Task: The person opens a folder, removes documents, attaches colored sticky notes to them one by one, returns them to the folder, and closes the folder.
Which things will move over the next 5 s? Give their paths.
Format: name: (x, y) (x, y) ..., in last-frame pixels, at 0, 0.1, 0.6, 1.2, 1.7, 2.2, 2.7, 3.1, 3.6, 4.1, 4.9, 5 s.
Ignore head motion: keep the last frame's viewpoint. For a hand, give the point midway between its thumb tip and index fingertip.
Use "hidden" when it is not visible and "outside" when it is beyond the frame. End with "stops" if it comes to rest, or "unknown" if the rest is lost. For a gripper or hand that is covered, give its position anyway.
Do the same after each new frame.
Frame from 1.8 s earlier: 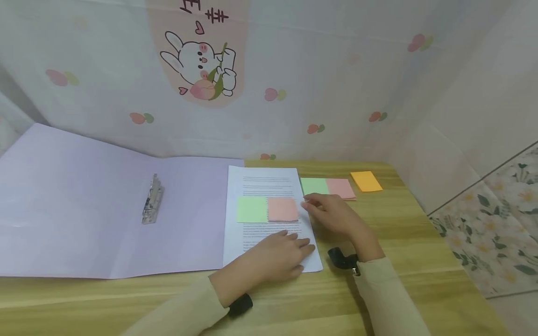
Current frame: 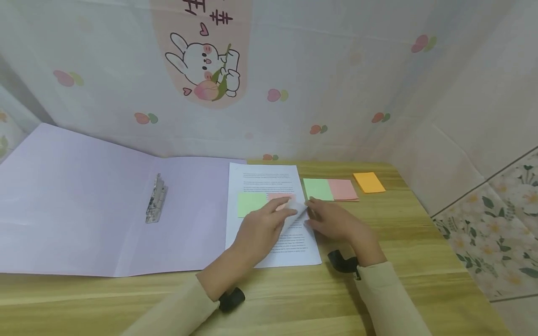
left hand: (293, 216) (293, 218) (315, 248) (306, 238) (291, 237) (268, 230) (248, 227) (244, 238) (231, 245) (204, 242) (185, 232) (190, 232)

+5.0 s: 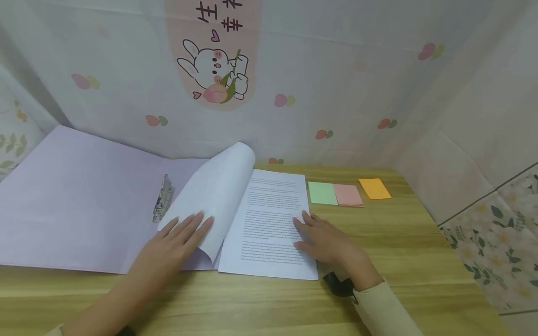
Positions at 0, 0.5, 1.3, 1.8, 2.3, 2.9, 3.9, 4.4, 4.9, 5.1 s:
orange sticky note pad: (375, 189) (375, 189) (375, 189) (375, 189) (375, 189) (375, 187) (372, 187) (372, 190) (373, 183) (358, 182)
left hand: (196, 231) (171, 237) (157, 244) (235, 244) (272, 245) (272, 242) (259, 234) stops
right hand: (299, 232) (298, 232) (292, 233) (305, 219) (356, 196) (381, 191) (377, 197) (386, 190) (385, 183) (367, 182)

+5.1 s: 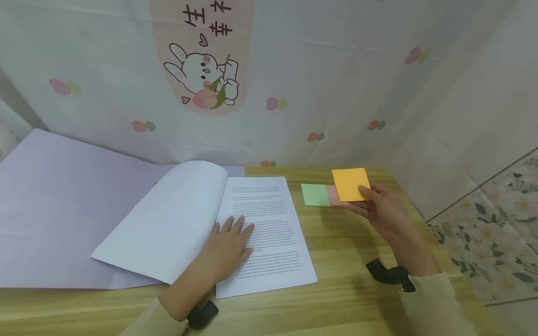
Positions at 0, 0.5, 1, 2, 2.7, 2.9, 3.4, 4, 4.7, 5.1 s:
orange sticky note pad: (351, 185) (303, 193) (284, 197) (278, 201) (281, 200) (281, 199) (280, 200) (276, 207) (271, 212) (270, 212)
single orange sticky note: hidden hidden hidden hidden hidden hidden (277, 191) (275, 193) (270, 200) (270, 196)
right hand: (360, 184) (311, 193) (293, 196) (286, 196) (285, 190) (286, 189) (284, 190) (281, 194) (279, 207) (279, 205)

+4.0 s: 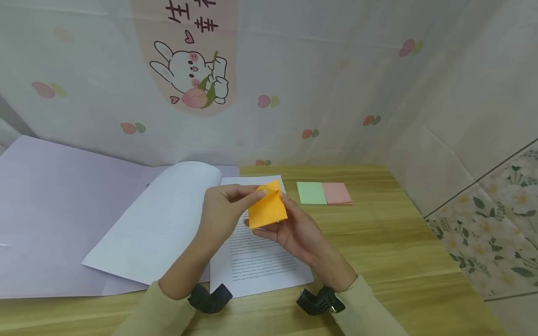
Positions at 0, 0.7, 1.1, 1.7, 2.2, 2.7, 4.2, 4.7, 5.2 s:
orange sticky note pad: (267, 208) (263, 212) (262, 213) (267, 207) (267, 206) (297, 197) (361, 193) stops
single orange sticky note: (267, 193) (263, 200) (263, 197) (263, 192) (252, 182) (240, 174) (242, 202) (249, 215) (248, 218)
left hand: (267, 195) (268, 202) (256, 192) (256, 195) (242, 182) (231, 179) (234, 207) (241, 219) (243, 226)
right hand: (274, 194) (272, 207) (273, 205) (279, 200) (279, 201) (309, 195) (375, 192) (340, 185) (264, 218)

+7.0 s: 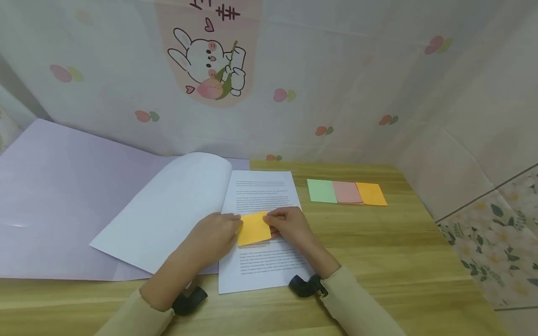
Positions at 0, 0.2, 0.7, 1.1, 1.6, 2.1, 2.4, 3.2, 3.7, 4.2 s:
left hand: (241, 229) (245, 231) (248, 233) (248, 233) (248, 235) (248, 235) (249, 235) (241, 225) (146, 208) (121, 215)
right hand: (266, 219) (266, 220) (266, 221) (264, 220) (246, 232) (258, 229) (258, 230) (260, 233) (273, 228) unknown

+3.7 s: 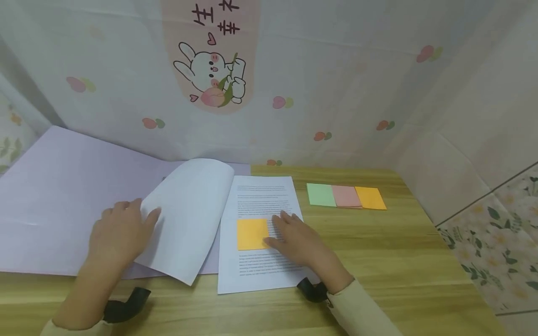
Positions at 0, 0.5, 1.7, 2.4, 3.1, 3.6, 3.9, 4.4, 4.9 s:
purple folder with metal clip: (130, 203) (130, 203) (130, 203) (130, 203) (130, 203) (130, 203) (130, 203) (130, 212) (149, 220)
left hand: (151, 208) (128, 215) (201, 213) (270, 226) (258, 243) (230, 242) (198, 244) (184, 249) (204, 263)

